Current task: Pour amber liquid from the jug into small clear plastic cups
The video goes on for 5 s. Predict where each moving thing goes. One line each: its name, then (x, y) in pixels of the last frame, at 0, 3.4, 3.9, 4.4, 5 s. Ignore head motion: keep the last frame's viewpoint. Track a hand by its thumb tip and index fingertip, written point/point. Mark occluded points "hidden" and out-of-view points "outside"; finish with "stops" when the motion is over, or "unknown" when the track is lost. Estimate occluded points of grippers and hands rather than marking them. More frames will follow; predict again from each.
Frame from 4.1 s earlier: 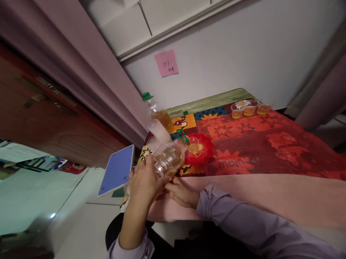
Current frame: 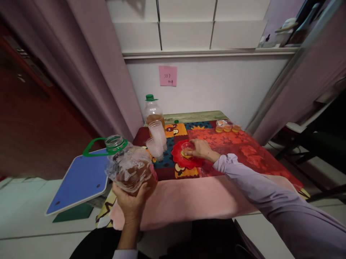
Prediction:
small clear plastic cup: (187, 150) (211, 127) stops
small clear plastic cup: (152, 146) (155, 149) (159, 137) (188, 150) (188, 149)
right hand: (185, 153)/(189, 144) (158, 149)/(158, 150) (163, 137)/(164, 138) (193, 151)/(191, 151) (192, 152)/(193, 139)

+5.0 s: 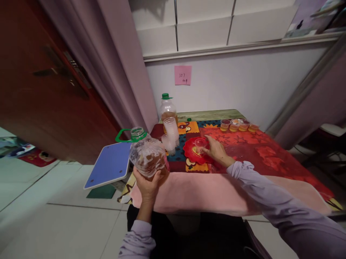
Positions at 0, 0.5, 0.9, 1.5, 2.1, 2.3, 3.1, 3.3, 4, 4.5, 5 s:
open clear plastic jug with green handle: (148, 156) (147, 156) (144, 158) (161, 154) (172, 156) (172, 156) (175, 154) (176, 153) (178, 151) stops
left hand: (160, 169)/(138, 163) (160, 170)/(139, 164) (159, 167)/(139, 162) (167, 168)/(146, 156) (172, 168)/(154, 153) (171, 167)/(156, 151) (170, 164)/(160, 146) (171, 163)/(161, 145) (172, 161)/(163, 143) stops
right hand: (203, 148)/(205, 136) (195, 149)/(200, 135) (162, 178)/(163, 160) (168, 175)/(167, 160) (173, 169)/(166, 163) (173, 169)/(167, 164) (175, 166)/(169, 164) (176, 165)/(169, 163) (177, 163)/(170, 162) stops

